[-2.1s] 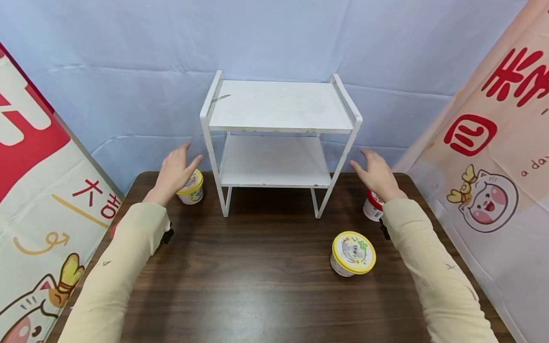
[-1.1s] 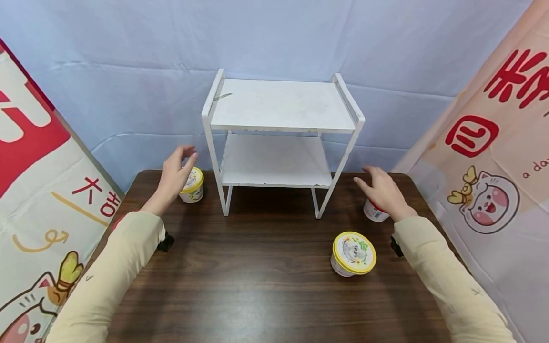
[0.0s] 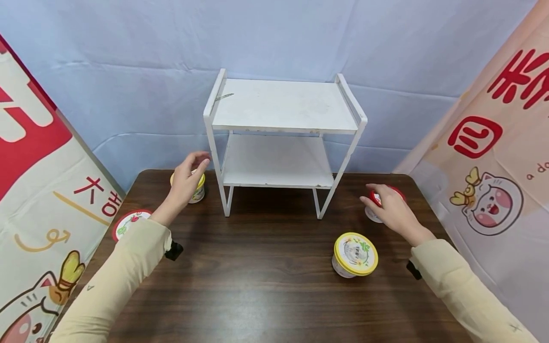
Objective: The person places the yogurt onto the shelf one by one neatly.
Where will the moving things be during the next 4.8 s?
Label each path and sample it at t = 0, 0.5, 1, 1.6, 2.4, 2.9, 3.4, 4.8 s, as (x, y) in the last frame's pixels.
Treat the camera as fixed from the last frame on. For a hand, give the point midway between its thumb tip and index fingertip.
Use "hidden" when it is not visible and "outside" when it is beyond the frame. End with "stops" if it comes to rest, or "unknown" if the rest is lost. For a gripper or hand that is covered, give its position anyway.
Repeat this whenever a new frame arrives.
right hand: (371, 192) (373, 198) (379, 208) (381, 216) (382, 228) (380, 235) (376, 243) (366, 260)

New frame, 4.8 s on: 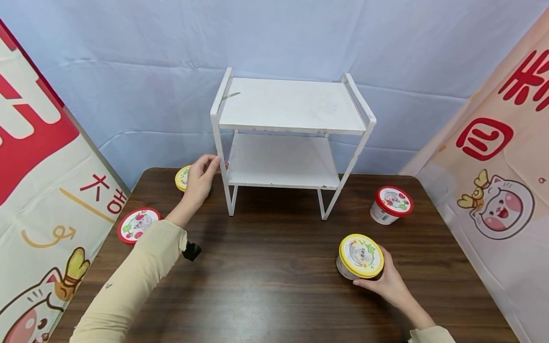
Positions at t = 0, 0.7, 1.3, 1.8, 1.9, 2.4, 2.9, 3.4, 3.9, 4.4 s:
yogurt cup with yellow lid: (359, 258) (360, 258) (358, 257) (359, 255) (360, 254) (362, 249) (361, 242) (358, 237) (354, 233) (348, 229)
right hand: (372, 262) (370, 259) (369, 259) (370, 257) (370, 256) (373, 252) (372, 245) (368, 240) (365, 233) (359, 232)

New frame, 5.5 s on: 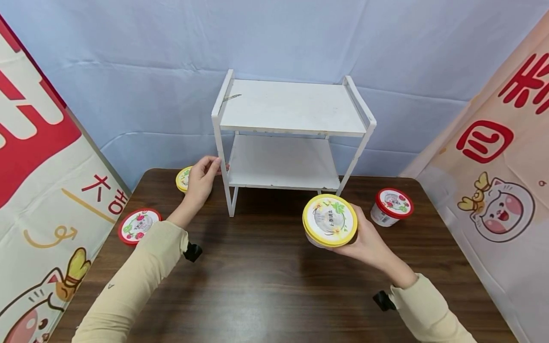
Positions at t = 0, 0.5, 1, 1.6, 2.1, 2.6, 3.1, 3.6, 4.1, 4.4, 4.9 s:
yogurt cup with yellow lid: (329, 223) (321, 216) (315, 210) (310, 200) (307, 191) (304, 183) (300, 168) (301, 156) (302, 140) (300, 130) (296, 114)
right hand: (341, 225) (332, 219) (327, 213) (323, 203) (319, 193) (317, 183) (315, 170) (314, 158) (315, 144) (313, 132) (308, 116)

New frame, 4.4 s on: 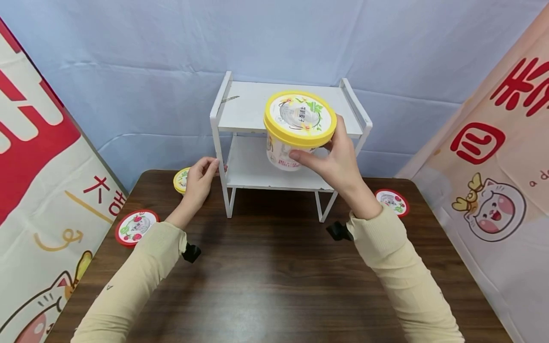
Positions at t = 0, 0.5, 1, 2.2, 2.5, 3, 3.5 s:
yogurt cup with yellow lid: (297, 131) (293, 116) (287, 104) (265, 83) (262, 84) (259, 87) (256, 88)
right hand: (309, 134) (305, 118) (299, 105) (275, 83) (273, 83) (269, 84) (266, 85)

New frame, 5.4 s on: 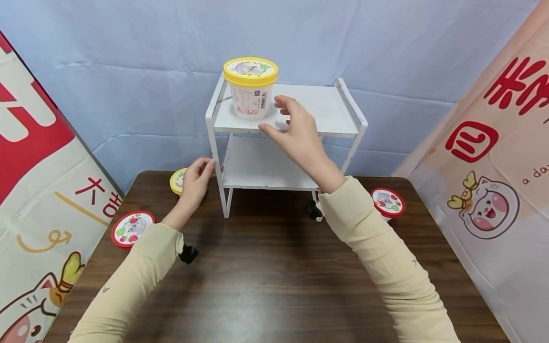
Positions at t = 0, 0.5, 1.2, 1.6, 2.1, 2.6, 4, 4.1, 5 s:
right hand: (274, 112) (271, 136) (272, 161) (273, 174) (276, 187) (281, 198) (296, 218) (297, 219) (311, 224)

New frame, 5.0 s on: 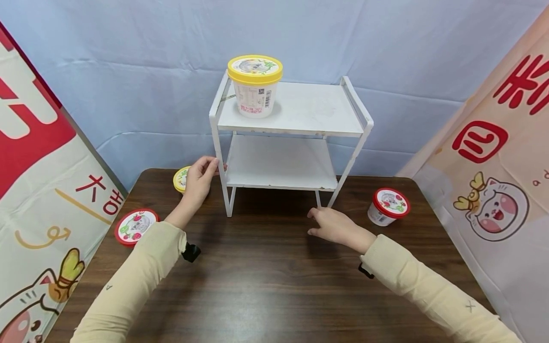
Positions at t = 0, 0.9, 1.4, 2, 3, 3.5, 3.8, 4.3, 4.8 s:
right hand: (315, 224) (326, 228) (333, 229) (339, 229) (352, 227) (360, 224) (366, 220) (376, 211) (386, 206)

